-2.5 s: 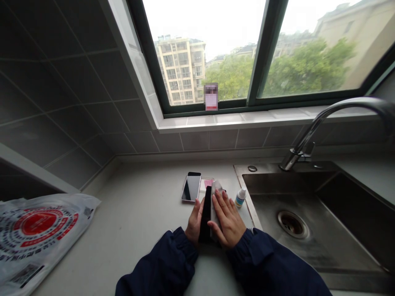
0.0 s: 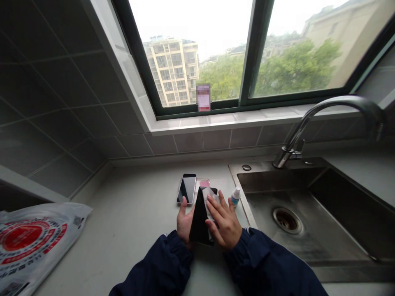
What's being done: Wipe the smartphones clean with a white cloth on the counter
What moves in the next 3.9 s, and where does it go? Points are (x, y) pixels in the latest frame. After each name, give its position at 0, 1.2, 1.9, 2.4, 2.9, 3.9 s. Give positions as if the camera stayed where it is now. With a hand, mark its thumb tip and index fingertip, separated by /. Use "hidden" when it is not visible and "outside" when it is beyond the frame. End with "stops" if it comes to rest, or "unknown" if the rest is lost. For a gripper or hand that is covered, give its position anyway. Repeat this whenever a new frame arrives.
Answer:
black smartphone: (202, 216) (205, 209) (206, 210) (203, 211) stops
white cloth: (210, 206) (198, 219) (200, 216) (196, 226) (197, 216) (196, 216)
right hand: (210, 220)/(206, 202) (195, 249)/(191, 220) (199, 237)/(194, 215) (199, 245)/(189, 236) (201, 235)/(190, 222) (202, 236)/(190, 222)

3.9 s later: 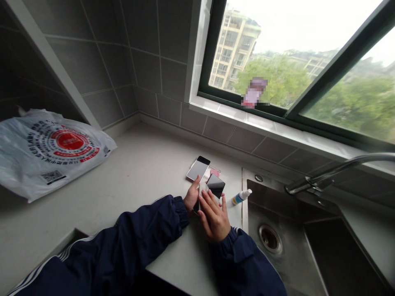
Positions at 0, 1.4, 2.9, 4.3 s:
black smartphone: (211, 193) (208, 192) (207, 201) (208, 198)
white cloth: (206, 194) (202, 196) (218, 194) (218, 191)
left hand: (202, 176)/(219, 185) (198, 178)/(218, 188) (207, 183)/(221, 184) (201, 178)/(220, 180)
right hand: (203, 211)/(200, 196) (202, 211)/(197, 197) (214, 203)/(219, 187) (213, 203)/(216, 188)

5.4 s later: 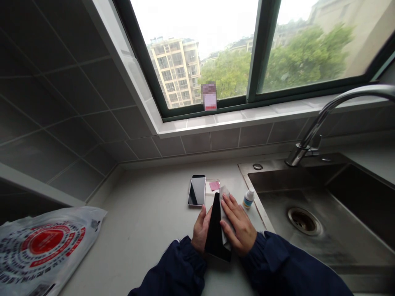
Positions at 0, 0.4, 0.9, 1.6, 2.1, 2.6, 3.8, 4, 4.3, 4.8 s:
black smartphone: (217, 228) (217, 229) (221, 227) (219, 235) (220, 238) (219, 233) (212, 219) (210, 216) (210, 214) (214, 220)
white cloth: (225, 212) (224, 213) (213, 217) (223, 216) (226, 221) (226, 220) (219, 212) (215, 215) (208, 219) (211, 225)
left hand: (206, 204)/(224, 197) (207, 204)/(223, 198) (208, 206)/(221, 204) (212, 211)/(229, 203) (214, 215)/(230, 205) (213, 211)/(227, 203) (201, 205)/(212, 194) (196, 203)/(210, 193) (193, 203)/(207, 193) unknown
right hand: (224, 221)/(222, 201) (224, 221)/(222, 201) (219, 235)/(210, 219) (224, 223)/(222, 201) (228, 219)/(224, 200) (229, 217)/(226, 198) (224, 227)/(216, 208) (221, 233)/(212, 214) (215, 242)/(205, 227) (214, 243)/(206, 223)

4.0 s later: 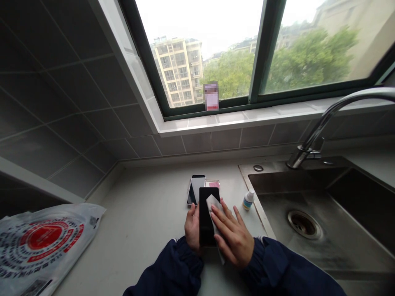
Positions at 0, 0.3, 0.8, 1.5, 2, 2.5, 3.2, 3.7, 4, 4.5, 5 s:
black smartphone: (209, 216) (209, 214) (212, 220) (218, 229) (217, 215) (209, 212) (207, 211) (214, 215) (214, 216) (219, 225) (215, 219)
white cloth: (214, 215) (207, 219) (210, 225) (224, 212) (206, 222) (203, 227) (211, 222) (208, 229) (212, 220) (223, 215) (221, 222)
right hand: (220, 233)/(211, 214) (214, 242)/(204, 227) (212, 243)/(205, 222) (221, 225)/(223, 202) (213, 247)/(202, 228) (213, 246)/(203, 240) (215, 240)/(210, 234) (209, 248)/(205, 244) (217, 236)/(209, 222) (225, 223)/(230, 200) (225, 223)/(228, 201)

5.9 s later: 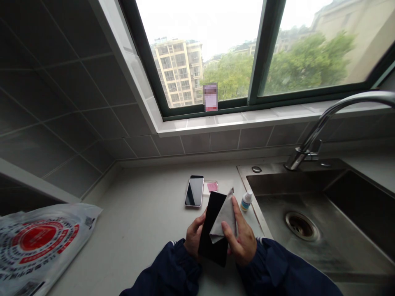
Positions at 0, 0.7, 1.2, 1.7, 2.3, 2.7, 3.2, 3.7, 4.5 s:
black smartphone: (215, 228) (215, 227) (217, 231) (219, 237) (217, 235) (217, 237) (217, 238) (216, 242) (214, 237)
white cloth: (224, 219) (226, 217) (228, 223) (227, 224) (228, 224) (229, 224) (229, 224) (227, 227) (225, 226)
left hand: (206, 213)/(219, 203) (212, 216)/(222, 200) (213, 219)/(225, 207) (213, 224)/(226, 210) (211, 222)/(225, 209) (209, 221)/(226, 212) (211, 223)/(225, 211) (216, 227)/(228, 214) (212, 218)/(227, 214)
right hand: (227, 222)/(234, 199) (225, 220)/(232, 199) (229, 216)/(233, 201) (230, 214)/(231, 204) (229, 213)/(233, 204) (231, 212)/(237, 207) (230, 212)/(237, 209) (227, 215)/(233, 213) (225, 215)/(229, 205)

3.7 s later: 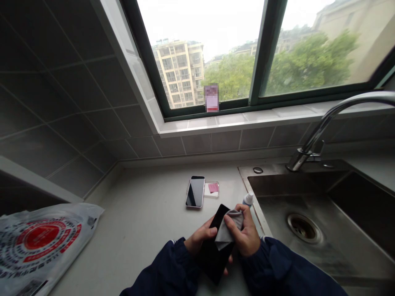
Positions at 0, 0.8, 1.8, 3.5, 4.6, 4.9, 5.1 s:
black smartphone: (217, 243) (215, 238) (212, 223) (216, 240) (214, 238) (214, 238) (213, 234)
white cloth: (227, 229) (226, 228) (220, 225) (216, 218) (216, 218) (217, 216) (218, 215)
left hand: (216, 228)/(229, 215) (212, 219)/(228, 215) (216, 225)/(215, 203) (210, 214)/(224, 209) unknown
right hand: (228, 216)/(234, 214) (226, 216)/(230, 206) (217, 231)/(217, 207) (224, 225)/(218, 207) (224, 224)/(219, 206) (225, 222)/(222, 203) (226, 221)/(223, 203)

